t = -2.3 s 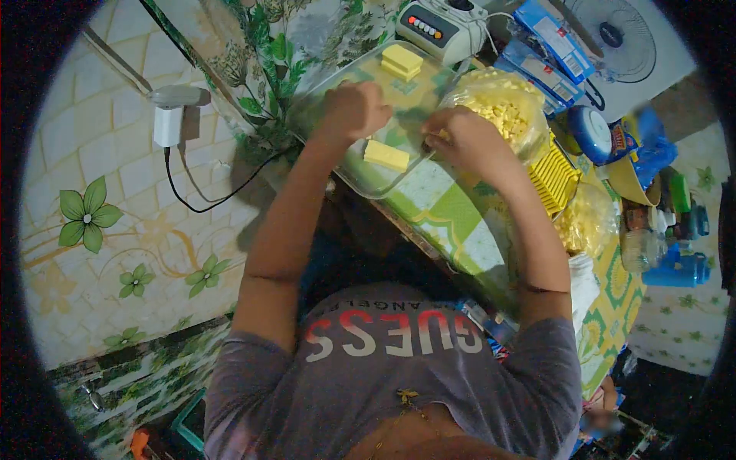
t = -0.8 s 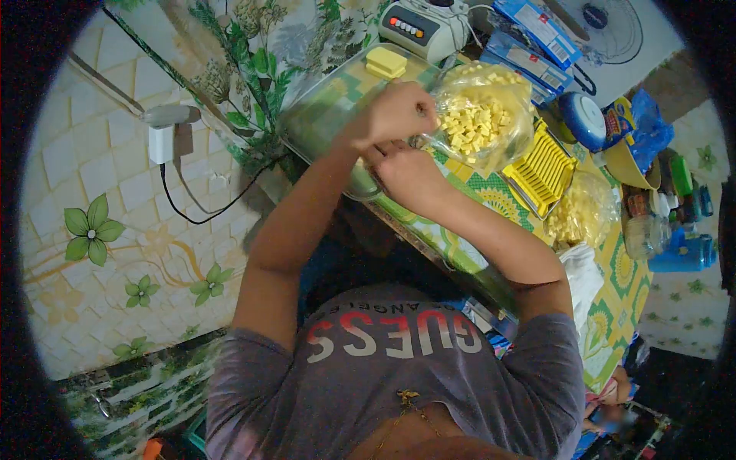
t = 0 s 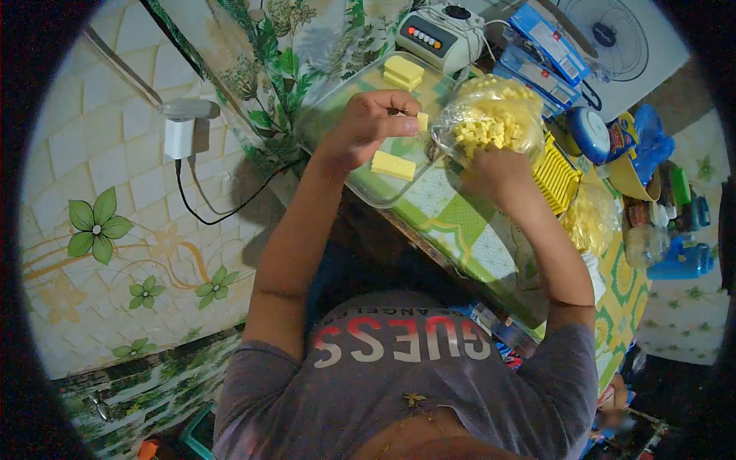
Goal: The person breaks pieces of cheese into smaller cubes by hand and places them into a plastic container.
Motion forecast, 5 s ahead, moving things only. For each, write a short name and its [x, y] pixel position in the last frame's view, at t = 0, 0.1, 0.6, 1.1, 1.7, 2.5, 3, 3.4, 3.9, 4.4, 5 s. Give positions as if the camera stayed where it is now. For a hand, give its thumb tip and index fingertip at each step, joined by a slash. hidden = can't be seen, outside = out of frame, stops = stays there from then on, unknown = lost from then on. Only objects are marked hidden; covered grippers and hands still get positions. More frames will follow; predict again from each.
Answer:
small cheese piece: [422, 121] [419, 121] [401, 119] [410, 122] [406, 131] [409, 141] [412, 142] [410, 140] [409, 144] hidden hidden
left hand: [410, 129]/[415, 119] [409, 130]/[412, 120] [388, 122]/[398, 118] [399, 126]/[406, 124] [392, 130]/[397, 133] [404, 146]/[403, 146] [400, 149]/[405, 150] [401, 143]/[403, 146] [400, 145]/[403, 146] [380, 137]/[387, 131] [349, 138]/[345, 124]
right hand: [478, 174]/[483, 166] [482, 180]/[491, 174] [504, 113]/[506, 112] [436, 151]/[440, 118] [415, 143]/[407, 124] [415, 146]/[408, 129] [420, 144]/[408, 130] [421, 139]/[408, 127] [419, 147]/[405, 135] [476, 125]/[474, 118] [394, 175]/[383, 149]

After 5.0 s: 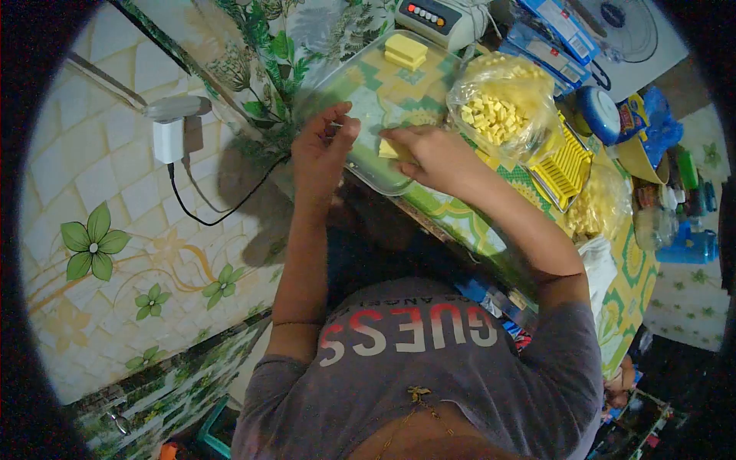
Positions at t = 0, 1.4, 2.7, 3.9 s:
rectangular cheese slab: [393, 149] [383, 124] [378, 128] [376, 138]
left hand: [355, 124]/[349, 109] [389, 152]/[385, 119] [375, 140]/[379, 119] [385, 155]/[383, 121]
right hand: [405, 160]/[391, 133] [409, 146]/[391, 91] [406, 145]/[386, 97] [401, 146]/[385, 103]

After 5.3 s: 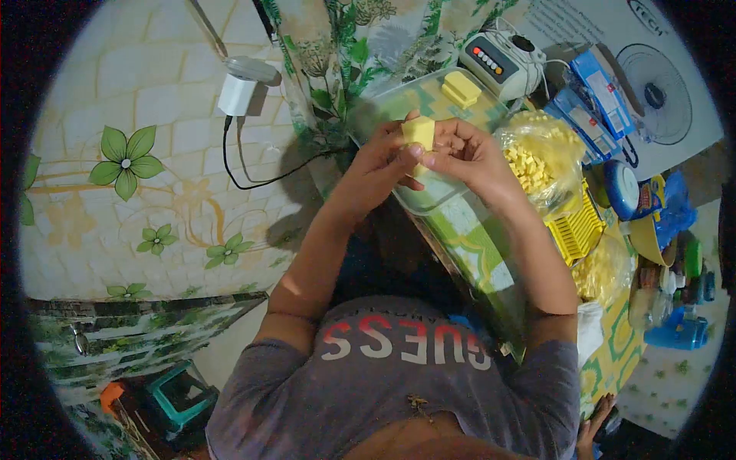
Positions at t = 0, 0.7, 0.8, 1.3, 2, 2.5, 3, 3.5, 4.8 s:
rectangular cheese slab: [419, 135] [434, 130] [432, 131] [429, 138] [427, 138] [424, 137] [431, 151] [418, 143] [400, 135]
left hand: [419, 147]/[427, 137] [430, 144]/[432, 122] [429, 145]/[433, 119] [422, 161]/[430, 127] [421, 172]/[431, 131] [413, 137]/[418, 133] [416, 146]/[421, 148] [401, 128]/[420, 142] [384, 154]/[401, 154]
right hand: [426, 159]/[423, 129] [446, 148]/[449, 107] [445, 149]/[447, 107] [439, 154]/[438, 112] [436, 154]/[436, 114] [437, 148]/[437, 111] [438, 138]/[431, 130] [437, 155]/[431, 133] [405, 152]/[409, 119]

